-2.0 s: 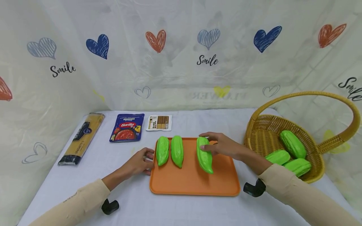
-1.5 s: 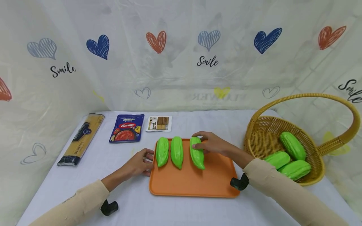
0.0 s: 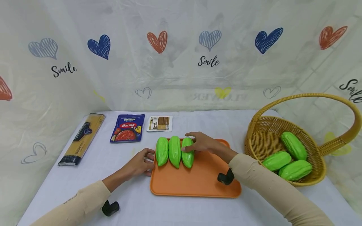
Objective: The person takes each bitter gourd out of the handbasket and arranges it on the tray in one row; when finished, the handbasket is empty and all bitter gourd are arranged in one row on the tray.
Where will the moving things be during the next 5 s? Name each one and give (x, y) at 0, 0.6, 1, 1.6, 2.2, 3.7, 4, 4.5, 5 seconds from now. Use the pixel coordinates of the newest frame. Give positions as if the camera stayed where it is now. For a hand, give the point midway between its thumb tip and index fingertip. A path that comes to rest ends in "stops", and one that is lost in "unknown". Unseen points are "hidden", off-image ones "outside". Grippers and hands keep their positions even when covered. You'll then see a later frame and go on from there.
green bitter gourd: (295, 146) (295, 146) (295, 146) (295, 146) (295, 146) (293, 146) (292, 146) (292, 144) (287, 137)
right hand: (189, 142) (197, 143) (212, 146) (247, 147) (273, 135) (289, 135) (288, 139) (289, 136) (286, 127)

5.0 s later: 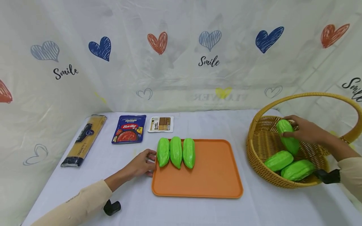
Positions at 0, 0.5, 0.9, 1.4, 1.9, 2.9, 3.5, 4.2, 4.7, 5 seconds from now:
green bitter gourd: (288, 137) (289, 129) (291, 125) (288, 126) (273, 142) (258, 158) (242, 158) (228, 157) (218, 157) (214, 157)
right hand: (288, 126) (290, 116) (294, 112) (292, 111) (275, 128) (257, 144) (243, 145) (228, 145) (219, 144) (214, 144)

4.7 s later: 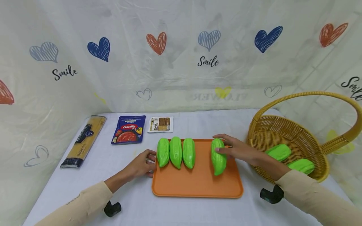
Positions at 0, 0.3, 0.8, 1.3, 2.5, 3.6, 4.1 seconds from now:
green bitter gourd: (218, 157) (214, 157) (207, 156) (203, 154) stops
right hand: (219, 144) (214, 144) (208, 144) (204, 142) (212, 139) (258, 143) (281, 133)

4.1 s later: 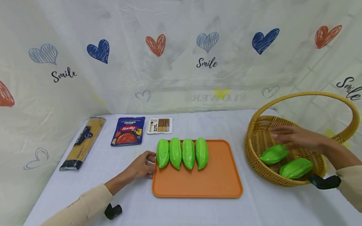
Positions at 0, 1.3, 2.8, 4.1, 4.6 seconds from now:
green bitter gourd: (275, 154) (272, 153) (272, 150) (272, 150) (267, 158)
right hand: (279, 133) (272, 139) (271, 140) (271, 135) (264, 142)

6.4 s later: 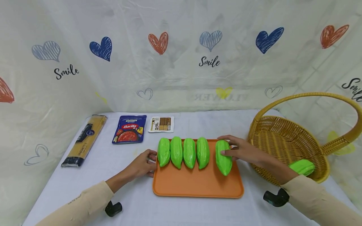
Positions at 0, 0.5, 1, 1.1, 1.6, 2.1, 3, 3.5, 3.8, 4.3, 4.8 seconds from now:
green bitter gourd: (223, 157) (221, 156) (217, 154) stops
green bitter gourd: (301, 168) (301, 168) (301, 168) (301, 168) (301, 168) (301, 168) (301, 168) (301, 168) (301, 168) (298, 169) (289, 164)
right hand: (224, 146) (222, 145) (218, 143) (218, 142) (217, 142) (222, 139) (259, 144) (285, 142) (297, 145) (293, 147) (282, 141)

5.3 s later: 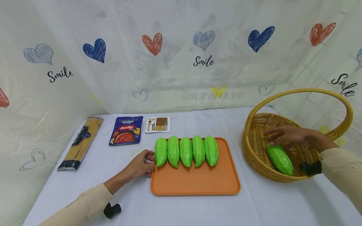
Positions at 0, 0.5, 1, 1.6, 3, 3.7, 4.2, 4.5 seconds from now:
green bitter gourd: (280, 159) (280, 158) (280, 158) (277, 149) (263, 151) (232, 151) (225, 153) (224, 153)
right hand: (273, 140) (277, 146) (276, 146) (275, 134) (265, 135) (235, 139) (227, 142) (226, 142)

